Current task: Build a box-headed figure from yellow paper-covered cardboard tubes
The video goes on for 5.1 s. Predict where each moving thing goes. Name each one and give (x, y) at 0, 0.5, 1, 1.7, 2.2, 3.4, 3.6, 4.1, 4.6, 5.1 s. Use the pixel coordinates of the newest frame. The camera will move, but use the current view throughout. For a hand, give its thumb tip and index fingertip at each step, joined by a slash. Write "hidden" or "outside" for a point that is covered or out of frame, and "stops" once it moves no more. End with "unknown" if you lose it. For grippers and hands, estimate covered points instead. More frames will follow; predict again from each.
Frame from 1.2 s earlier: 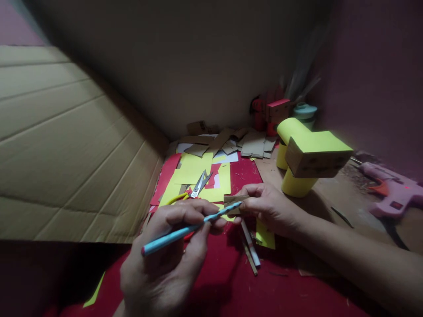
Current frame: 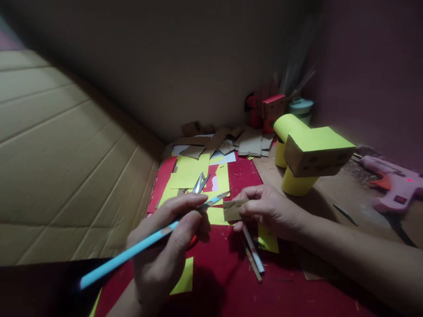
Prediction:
light blue pencil: (155, 238) (195, 254) (201, 261) (197, 260) (179, 256) (191, 247) (184, 241) (168, 237) (152, 238) (141, 239)
left hand: (197, 215)/(208, 209) (225, 231)/(238, 225) (228, 236)/(242, 231) (225, 232)/(239, 229) (209, 224)/(219, 225) (225, 227)/(235, 231) (218, 224)/(226, 227) (198, 207)/(203, 206) unknown

